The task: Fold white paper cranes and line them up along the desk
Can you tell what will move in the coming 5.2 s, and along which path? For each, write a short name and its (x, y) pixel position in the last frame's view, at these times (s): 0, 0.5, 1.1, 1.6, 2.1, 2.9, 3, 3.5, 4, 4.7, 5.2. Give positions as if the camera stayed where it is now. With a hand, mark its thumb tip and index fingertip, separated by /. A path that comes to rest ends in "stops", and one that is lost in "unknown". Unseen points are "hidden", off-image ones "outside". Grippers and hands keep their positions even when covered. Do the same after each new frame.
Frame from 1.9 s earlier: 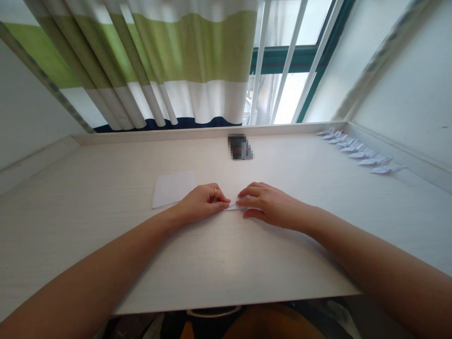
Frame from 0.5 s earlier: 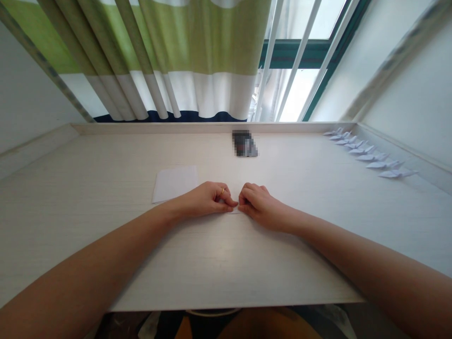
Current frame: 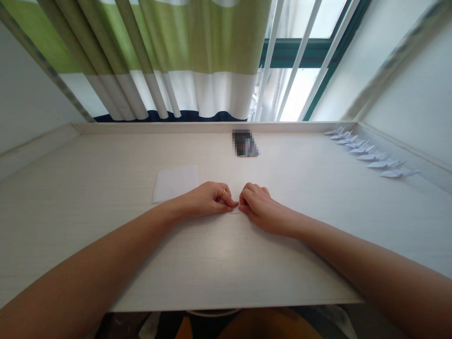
partly folded white paper: (236, 209) (236, 210) (237, 210) (235, 210) (235, 210) (240, 206) (239, 207) (240, 202) (240, 204) (241, 202) (242, 201)
left hand: (234, 209)/(235, 213) (234, 209)/(235, 215) (239, 212)/(233, 213) (233, 212)/(233, 215) (237, 201)/(237, 200) (235, 202)/(243, 204) (234, 202)/(243, 204) (234, 208)/(242, 209) (237, 205)/(242, 208) (241, 200)/(240, 203) (238, 199)/(238, 205)
right hand: (243, 204)/(243, 209) (243, 204)/(242, 210) (245, 206)/(243, 210) (242, 204)/(241, 208) (242, 204)/(241, 208) (248, 206)/(245, 207) (248, 205)/(245, 207) (247, 203)/(243, 208) (245, 202)/(240, 206) (242, 196)/(245, 202) (249, 197)/(247, 200)

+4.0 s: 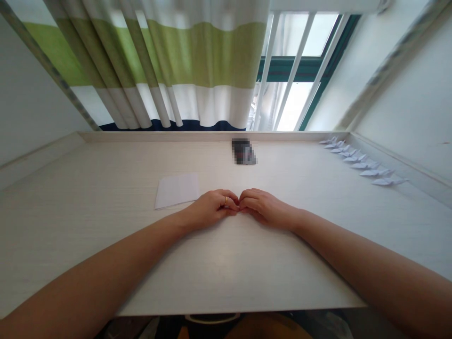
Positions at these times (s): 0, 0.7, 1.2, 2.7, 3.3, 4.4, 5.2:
left hand: (236, 212)/(240, 215) (239, 207)/(238, 210) (236, 206)/(236, 211) (237, 207)/(236, 212) (240, 208)/(237, 203) (241, 209)/(234, 205) (231, 203)/(234, 203)
right hand: (243, 208)/(239, 213) (241, 203)/(243, 208) (247, 204)/(245, 207) (244, 204)/(246, 208) (246, 205)/(245, 203) (248, 207)/(244, 203) (238, 240)/(241, 235)

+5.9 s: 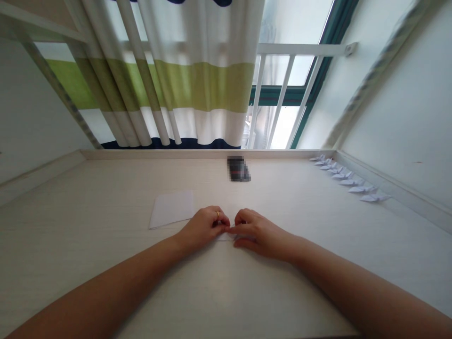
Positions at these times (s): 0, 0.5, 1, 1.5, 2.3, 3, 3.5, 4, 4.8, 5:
left hand: (228, 226)/(231, 229) (229, 230)/(232, 234) (227, 236)/(229, 239) (230, 233)/(224, 242) (229, 234)/(227, 239) (229, 235)/(227, 238) (235, 237)/(227, 235) (228, 240)/(228, 235) (224, 243)/(224, 243) (226, 242)/(229, 239)
right hand: (236, 244)/(228, 238) (232, 240)/(231, 240) (232, 235)/(229, 237) (234, 231)/(236, 236) (234, 229)/(235, 235) (236, 230)/(235, 230) (238, 232)/(238, 231) (244, 230)/(237, 230) (244, 232)/(236, 229) (245, 236)/(234, 226)

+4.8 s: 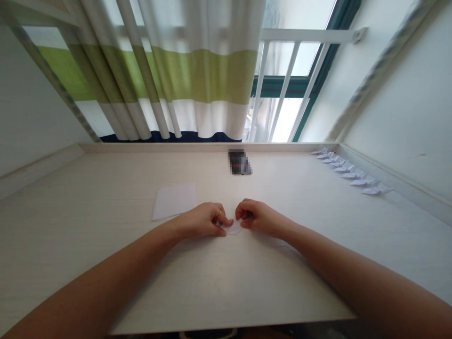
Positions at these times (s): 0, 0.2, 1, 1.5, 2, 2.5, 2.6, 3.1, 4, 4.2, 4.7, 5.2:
left hand: (227, 234)/(226, 235) (229, 233)/(231, 231) (238, 227)/(234, 215) (236, 222)/(232, 222) (228, 220)/(232, 225) (232, 226)/(235, 229) (231, 225)/(235, 226) stops
right hand: (246, 224)/(239, 221) (247, 228)/(237, 218) (241, 232)/(241, 223) (236, 224)/(238, 219) (239, 223)/(236, 228) (237, 227)/(232, 230) (238, 227)/(232, 231) (238, 231)/(234, 233) (233, 224)/(235, 229) stops

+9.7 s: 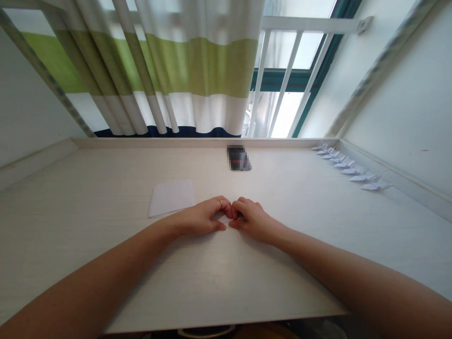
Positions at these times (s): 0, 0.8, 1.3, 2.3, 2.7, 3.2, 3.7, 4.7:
left hand: (226, 226)/(232, 218) (226, 217)/(230, 217) (227, 223)/(233, 224) (228, 219)/(235, 215) (229, 218)/(232, 218) (226, 211)/(233, 209) (228, 215)/(234, 215) (229, 213)/(233, 215)
right hand: (231, 222)/(234, 220) (236, 231)/(237, 233) (238, 219)/(233, 221) (236, 226)/(231, 219) (234, 225)/(231, 220) (236, 218)/(231, 219) (237, 217)/(232, 219) (233, 215)/(231, 217)

